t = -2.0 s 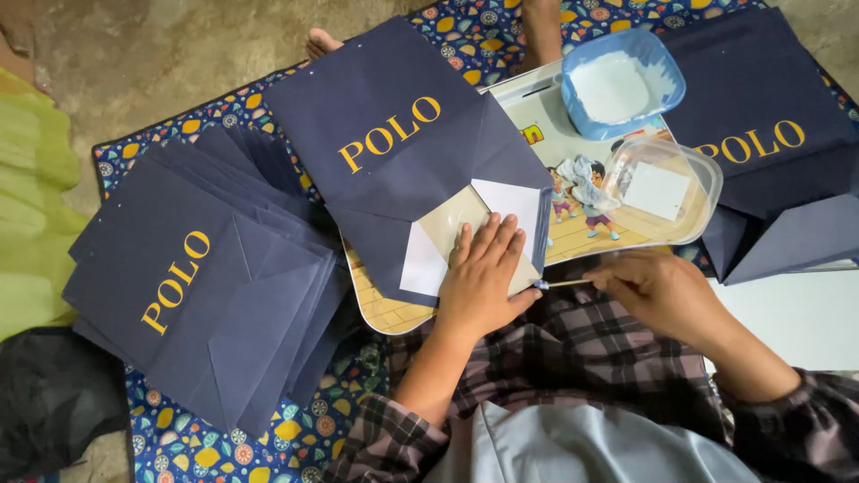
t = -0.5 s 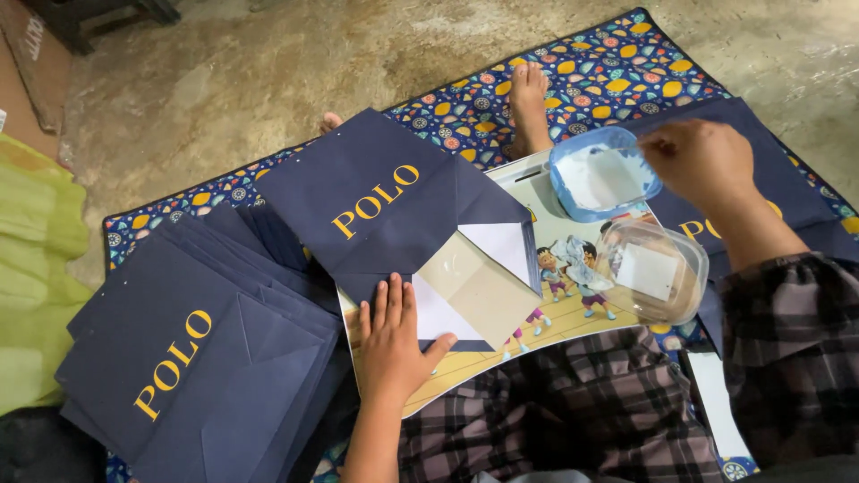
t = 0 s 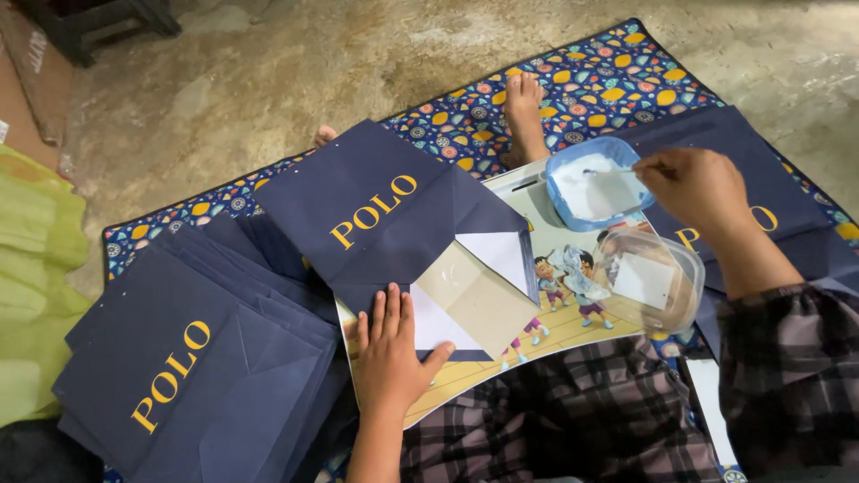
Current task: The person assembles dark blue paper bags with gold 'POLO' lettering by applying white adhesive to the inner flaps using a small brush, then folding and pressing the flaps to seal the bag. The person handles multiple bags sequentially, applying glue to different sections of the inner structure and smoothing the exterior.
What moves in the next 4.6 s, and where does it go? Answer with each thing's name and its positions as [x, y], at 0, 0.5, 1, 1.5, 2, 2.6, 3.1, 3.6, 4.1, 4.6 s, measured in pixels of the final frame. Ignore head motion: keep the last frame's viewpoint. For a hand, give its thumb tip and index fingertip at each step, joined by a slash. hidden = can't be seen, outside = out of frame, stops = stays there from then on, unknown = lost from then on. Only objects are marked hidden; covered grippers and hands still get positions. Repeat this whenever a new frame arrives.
small thin glue brush: [617, 170] [608, 196] [594, 224] [612, 274] [571, 317] [520, 355] [544, 330] [561, 314] [561, 312] [530, 345]
right hand: [647, 172]/[640, 170] [637, 199]/[626, 196] [627, 227]/[616, 229] [640, 282]/[631, 277] [598, 329]/[588, 316] [536, 374]/[536, 367] [561, 353]/[565, 347] [581, 331]/[572, 320] [586, 329]/[577, 321] [553, 363]/[547, 350]

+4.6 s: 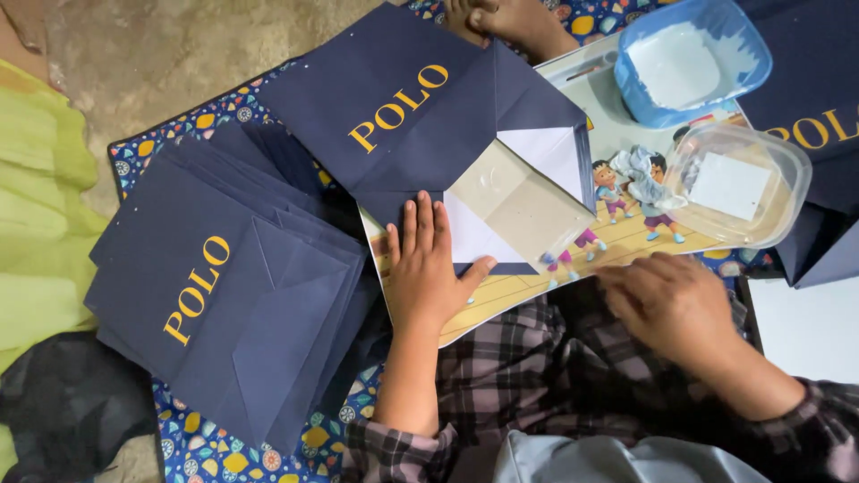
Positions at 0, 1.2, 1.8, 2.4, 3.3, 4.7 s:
small thin glue brush: [582, 268] [689, 55] [703, 71] [535, 259] [492, 265] [508, 262]
left hand: [492, 260]/[437, 203] [494, 268]/[441, 208] [489, 264]/[439, 210] [465, 254]/[437, 210] [431, 241]/[442, 212] [428, 238]/[439, 212]
right hand: [610, 288]/[603, 274] [717, 59]/[703, 58] [747, 75]/[733, 78] [572, 250]/[554, 249] [508, 255]/[498, 255] [535, 247]/[519, 250]

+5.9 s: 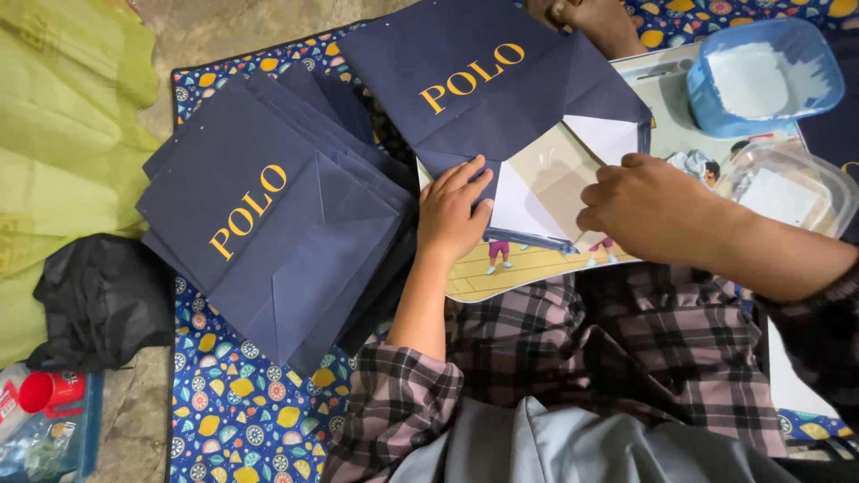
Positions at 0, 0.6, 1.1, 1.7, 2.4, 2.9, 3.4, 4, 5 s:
small thin glue brush: [582, 233] [510, 210] [555, 219] [757, 117] outside outside outside outside outside
right hand: [622, 214]/[604, 230] [517, 191]/[531, 196] [583, 194]/[584, 205] [782, 110]/[752, 113] outside outside outside outside outside

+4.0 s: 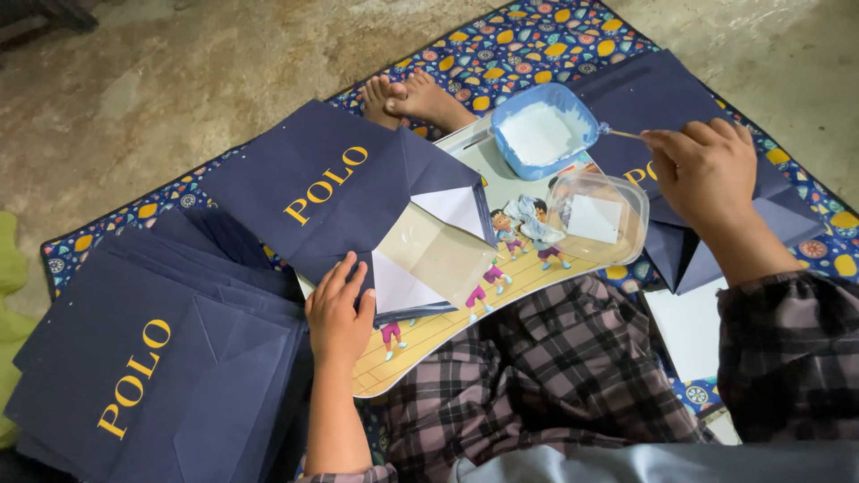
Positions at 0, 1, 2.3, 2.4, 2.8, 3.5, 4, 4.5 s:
small thin glue brush: [631, 136] [635, 151] [408, 309] [420, 309] [475, 305] [396, 311] [462, 299] [385, 304]
right hand: [653, 137]/[643, 136] [672, 159]/[654, 154] [432, 315]/[424, 305] [442, 310]/[436, 302] [491, 296]/[483, 290] [416, 295]/[422, 298] [474, 277]/[482, 284] [393, 290]/[409, 290]

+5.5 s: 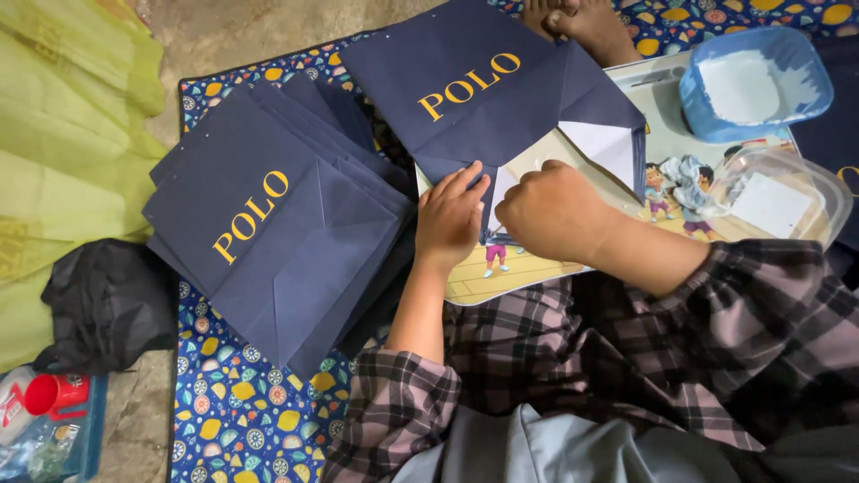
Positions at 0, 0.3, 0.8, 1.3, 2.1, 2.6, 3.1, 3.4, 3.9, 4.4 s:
dark blue POLO paper bag: [489, 121] [490, 122] [489, 122] [490, 122] [496, 132] [497, 143] [512, 176] [507, 169] [503, 154] [514, 143]
small thin glue brush: [499, 229] [533, 240] [503, 230] [589, 246] [800, 180] [782, 199] [788, 211] stops
left hand: [479, 207]/[489, 179] [479, 206]/[490, 180] [478, 206]/[488, 180] [479, 209]/[489, 182] [480, 217]/[489, 200] [494, 219]/[491, 190] [499, 246]/[498, 235] [488, 212]/[500, 207] [505, 238]/[501, 190] [510, 228]/[508, 200]
right hand: [515, 216]/[528, 222] [555, 222]/[562, 228] [522, 211]/[532, 219] [611, 218]/[615, 229] [847, 202]/[847, 191] [807, 223]/[811, 203] [609, 372]/[621, 346] [572, 363]/[573, 329] [524, 286]/[514, 234] [530, 260]/[534, 197]

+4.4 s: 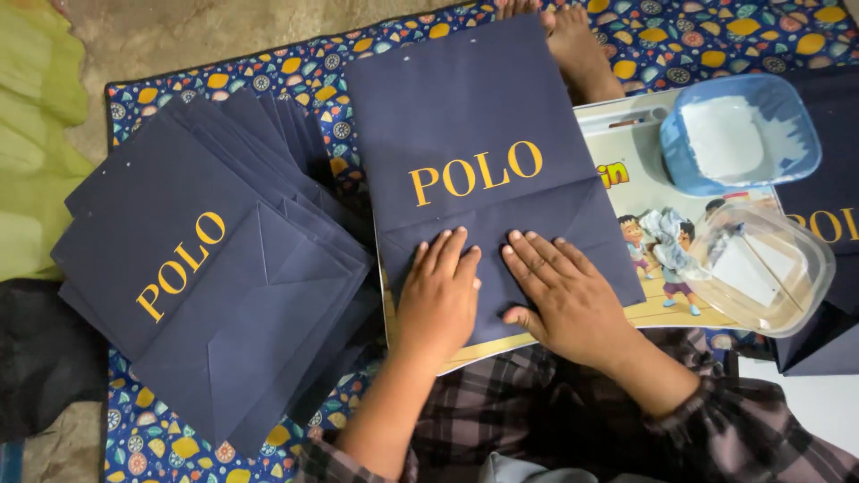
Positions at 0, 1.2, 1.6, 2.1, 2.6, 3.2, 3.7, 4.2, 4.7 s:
crumpled pale wiping cloth: [667, 237] [606, 230] [570, 253] [631, 303] [589, 193] [496, 209] [475, 217] [445, 263] [389, 230]
left hand: [479, 282]/[477, 250] [501, 294]/[485, 243] [501, 294]/[479, 240] [501, 292]/[479, 240] [503, 297]/[480, 243] [476, 285]/[396, 220] [461, 278]/[372, 229] [389, 280]/[339, 240] [376, 291]/[338, 241]
right hand: [500, 322]/[506, 251] [605, 247]/[589, 242] [551, 303]/[554, 265] [670, 323]/[634, 304] [554, 259]/[574, 203] [511, 227]/[493, 222] [505, 227]/[481, 212] [450, 325]/[444, 268] [391, 277]/[388, 235]

